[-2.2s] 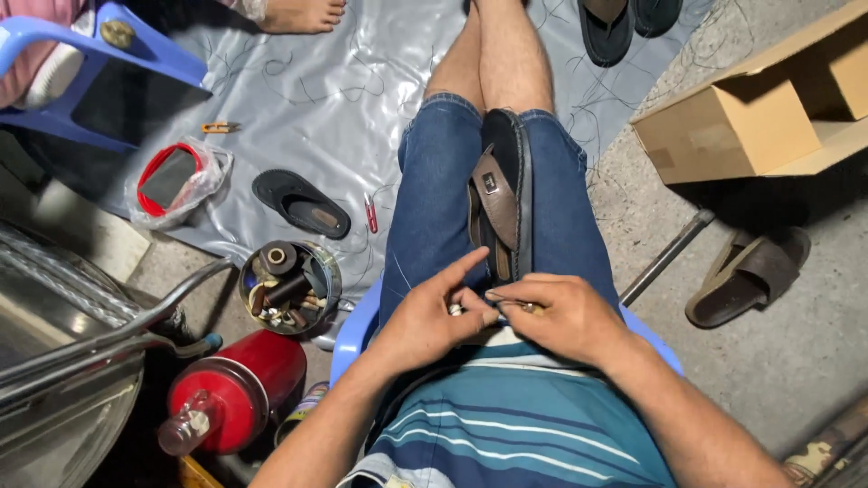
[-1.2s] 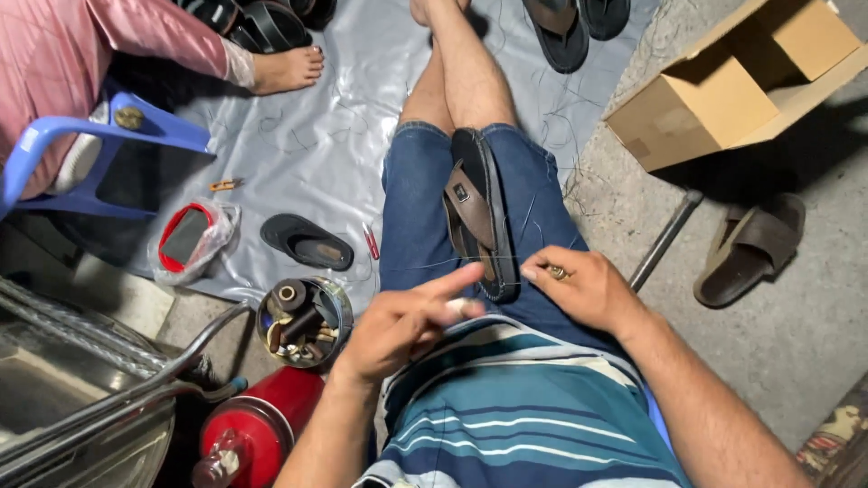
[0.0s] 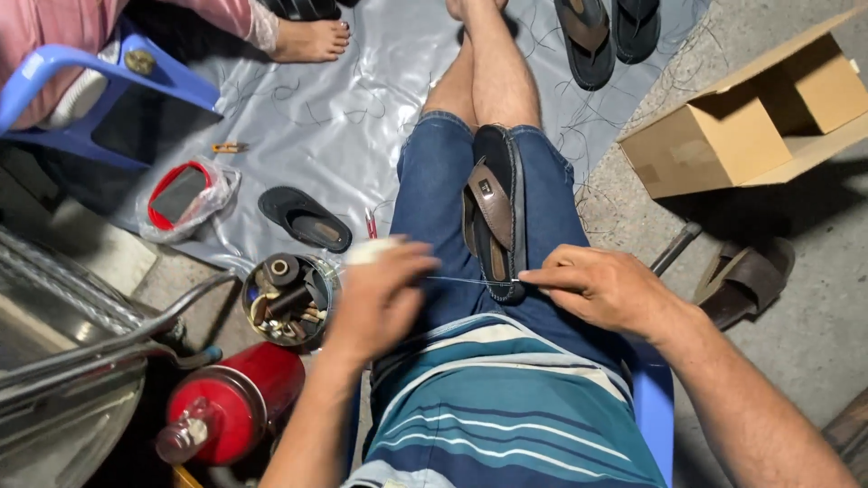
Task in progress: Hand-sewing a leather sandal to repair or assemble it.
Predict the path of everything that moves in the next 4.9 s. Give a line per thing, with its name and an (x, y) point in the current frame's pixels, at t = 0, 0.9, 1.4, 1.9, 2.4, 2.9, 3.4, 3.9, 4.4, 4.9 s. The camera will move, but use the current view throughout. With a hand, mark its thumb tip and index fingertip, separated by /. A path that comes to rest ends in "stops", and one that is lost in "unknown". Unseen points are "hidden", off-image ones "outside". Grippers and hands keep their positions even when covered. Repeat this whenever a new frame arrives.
black flip-flop with brown leather strap: (496, 213) (495, 206) (493, 202) (492, 193) (496, 201) (494, 202) (494, 206) (497, 212) (494, 214) (495, 203)
brass-collared stitching awl: (545, 279) (540, 281) (531, 278) (531, 275) (578, 276) (525, 290) (543, 284) (560, 278) (564, 289) (538, 268)
thin sewing thread: (461, 281) (511, 290) (488, 286) (505, 275) (525, 276) (480, 285) (543, 271) (520, 270) (476, 270) (443, 269)
left hand: (407, 285)/(425, 262) (513, 289)/(514, 284) (474, 297)/(471, 298) (496, 286)/(517, 256) (497, 277)/(520, 252) (483, 300)/(485, 259) (477, 285)/(483, 280) (468, 307)/(478, 299) (509, 306)/(511, 262) (280, 262)/(258, 239)
right hand: (548, 288)/(525, 280) (548, 289)/(529, 280) (532, 285)/(516, 280) (530, 280)/(513, 274) (550, 283)/(541, 269) (509, 287)/(493, 280) (802, 189)/(800, 167) (538, 275)/(531, 267) (537, 295)/(535, 291) (546, 282)/(524, 271)

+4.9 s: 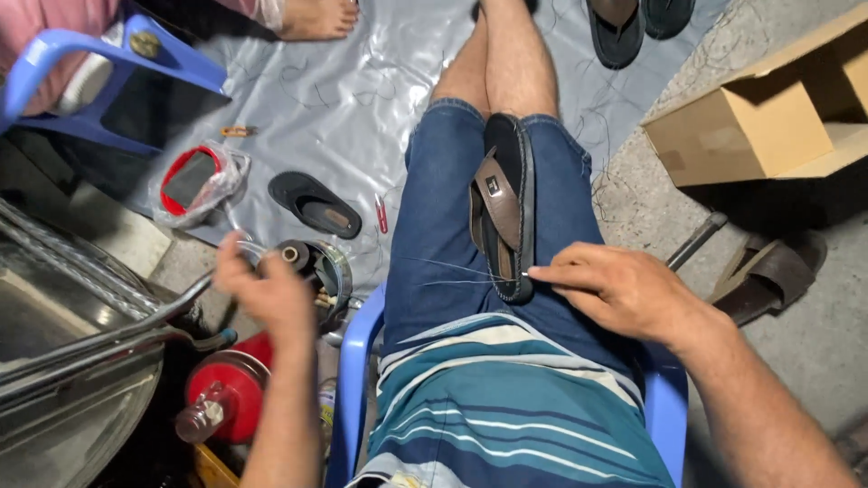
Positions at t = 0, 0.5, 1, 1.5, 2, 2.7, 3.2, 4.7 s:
black flip-flop with brown leather strap: (505, 207) (503, 206) (503, 203) (503, 194) (500, 202) (508, 199) (505, 197) (508, 232)
brass-collared stitching awl: (548, 277) (544, 281) (543, 283) (542, 284) (577, 277) (580, 274) (548, 266) (592, 307)
thin sewing thread: (450, 271) (512, 286) (517, 283) (518, 280) (534, 272) (543, 268) (494, 276) (537, 304)
left hand: (286, 262)/(263, 240) (513, 294)/(513, 284) (515, 291)/(519, 284) (499, 287)/(507, 284) (508, 282)/(533, 251) (518, 281)/(529, 243) (482, 271)/(487, 254) (525, 269)/(499, 239)
right hand: (556, 292)/(533, 280) (559, 290)/(529, 281) (544, 290)/(527, 281) (541, 287)/(522, 281) (585, 297)/(550, 274) (549, 275)/(549, 290) (536, 262)/(526, 258) (551, 304)/(549, 298)

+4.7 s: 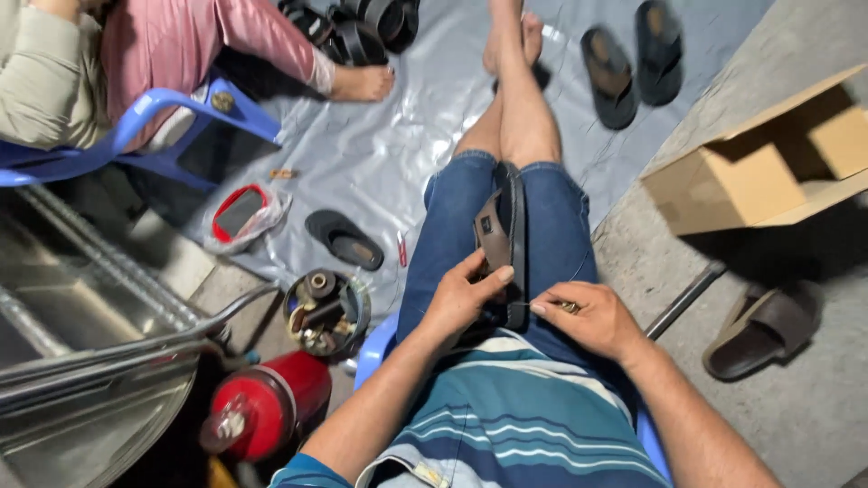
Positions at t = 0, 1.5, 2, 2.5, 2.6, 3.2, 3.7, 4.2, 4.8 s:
black flip-flop with brown leather strap: (502, 247) (512, 231) (498, 234) (507, 231) stops
brass-collared stitching awl: (570, 308) (558, 301) (587, 296) (568, 305) (572, 301) (580, 300) (571, 322) (569, 297) (546, 296)
thin sewing thread: (523, 304) hidden hidden hidden (530, 296) (539, 294) (520, 326) (461, 290) (517, 298)
left hand: (514, 275)/(495, 253) (519, 264)/(516, 249) (490, 309)/(497, 285) (526, 315)/(518, 272) (529, 311)/(521, 272) (530, 311)/(525, 270) (521, 320)/(518, 282) (320, 287)/(316, 306) (519, 305)/(515, 297)
right hand: (536, 305)/(534, 300) (532, 302)/(539, 273) (549, 302)/(547, 303) (550, 308)/(543, 284) (547, 307)/(544, 281) (556, 296)/(548, 288) (538, 329)/(530, 329) (569, 306)/(540, 284) (555, 302)/(531, 291)

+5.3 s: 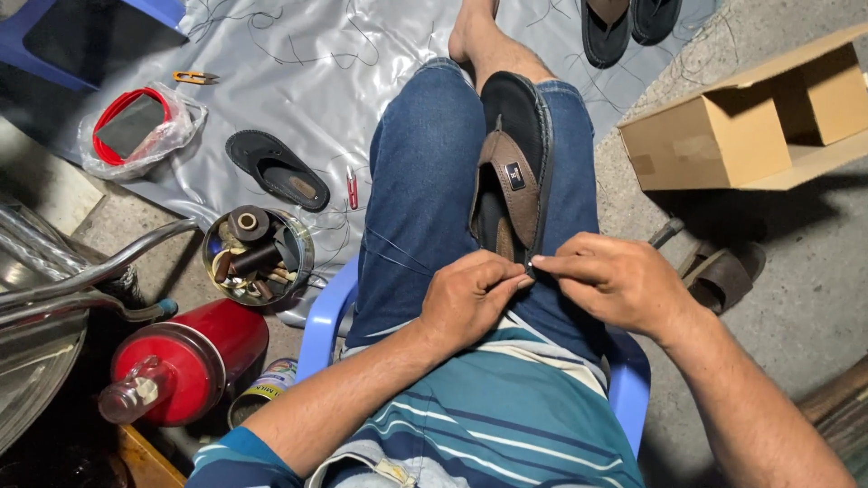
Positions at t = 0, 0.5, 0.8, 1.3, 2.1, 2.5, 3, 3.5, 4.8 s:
brass-collared stitching awl: (556, 270) (552, 265) (556, 267) (609, 268) (547, 278) (794, 232) (579, 272) (593, 270) (561, 270)
thin sewing thread: (523, 272) (499, 275) (530, 265) (554, 258) (490, 273) (548, 257) (519, 271) (525, 270) (439, 245)
left hand: (527, 276)/(527, 271) (478, 292)/(477, 284) (521, 270)/(529, 259) (520, 261)/(547, 233) (488, 289)/(487, 248) (482, 257)/(491, 246) (490, 289)/(494, 269) (488, 319)/(500, 323) (324, 221)/(310, 166)
right hand: (560, 274)/(537, 261) (556, 277)/(538, 267) (554, 275)/(536, 270) (619, 281)/(582, 248) (521, 280)/(505, 274) (839, 207)/(841, 211) (548, 261)/(547, 247) (556, 261)/(555, 259) (572, 273)/(545, 259)

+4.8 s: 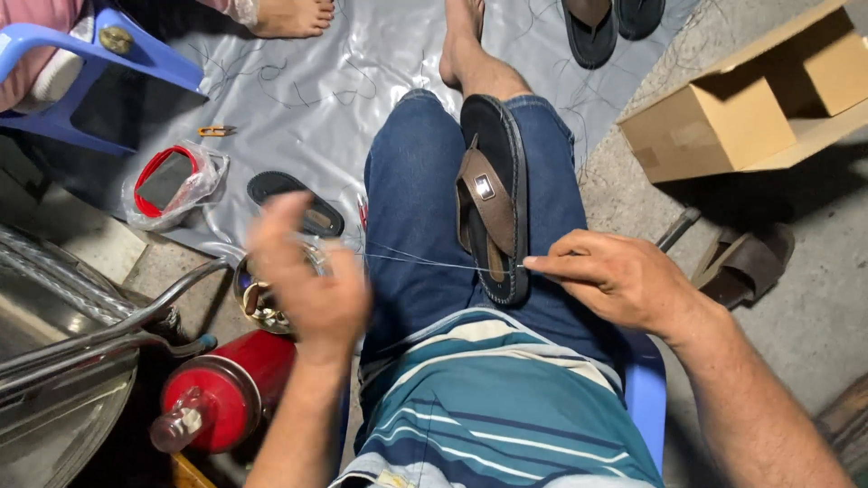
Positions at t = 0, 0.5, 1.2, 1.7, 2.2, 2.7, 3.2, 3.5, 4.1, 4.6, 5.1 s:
brass-collared stitching awl: (548, 271) (543, 272) (535, 266) (541, 271) (597, 257) (592, 265) (628, 239) (724, 231) (578, 265) (558, 316) (563, 261)
thin sewing thread: (427, 260) (393, 252) (507, 270) (521, 276) (534, 259) (529, 271) (538, 241) (528, 262) (525, 258) (470, 255) (427, 253)
left hand: (320, 249)/(300, 204) (494, 285)/(495, 267) (510, 276)/(513, 270) (509, 284)/(517, 274) (507, 267)/(531, 234) (491, 292)/(497, 233) (464, 264)/(472, 251) (476, 287)/(483, 267) (505, 283)/(501, 251) (513, 310)/(512, 287) (274, 259)/(272, 257)
right hand: (559, 273)/(530, 262) (557, 277)/(528, 266) (538, 271)/(524, 262) (535, 277)/(522, 269) (608, 279)/(568, 251) (561, 268)/(555, 269) (625, 187)/(633, 195) (690, 216)/(712, 181) (539, 258)/(531, 258) (526, 326)/(522, 323) (557, 272)/(536, 254)

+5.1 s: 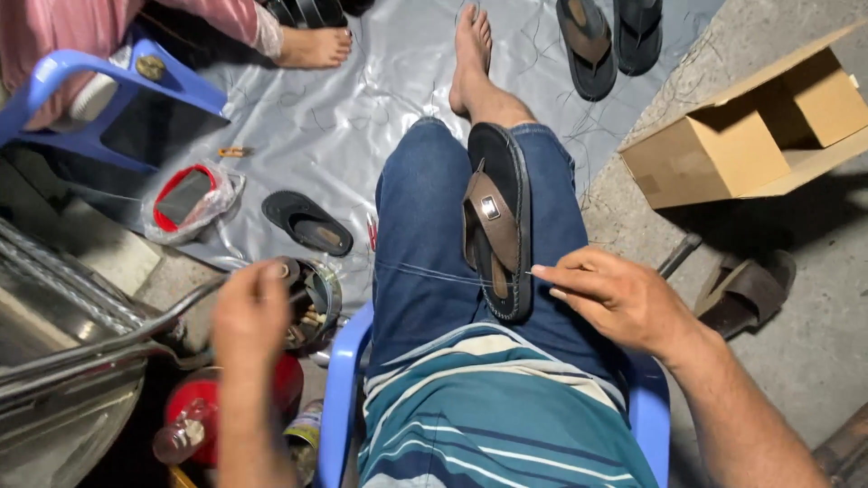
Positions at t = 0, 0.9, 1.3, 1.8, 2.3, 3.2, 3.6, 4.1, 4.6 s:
black flip-flop with brown leather strap: (498, 221) (498, 218) (493, 218) (493, 219) (491, 219) (491, 222) (491, 206) (507, 205) (496, 213)
brass-collared stitching awl: (562, 282) (544, 284) (529, 284) (531, 286) (531, 286) (582, 275) (515, 288) (539, 277) (564, 266)
thin sewing thread: (431, 272) (515, 289) (497, 290) (503, 282) (494, 288) (509, 283) (479, 295) (542, 263) (512, 272)
left hand: (286, 273)/(283, 271) (515, 294)/(514, 287) (489, 308)/(492, 298) (495, 291)/(499, 277) (488, 287)/(474, 273) (486, 307)/(479, 271) (480, 309)/(468, 271) (504, 286)/(489, 259) (493, 297)/(496, 283)
right hand: (556, 292)/(536, 274) (548, 294)/(528, 281) (526, 291)/(519, 282) (527, 292)/(520, 282) (523, 293)/(515, 282) (542, 283)/(541, 288) (500, 293)/(487, 286) (748, 148)/(727, 143) (534, 256)/(535, 251)

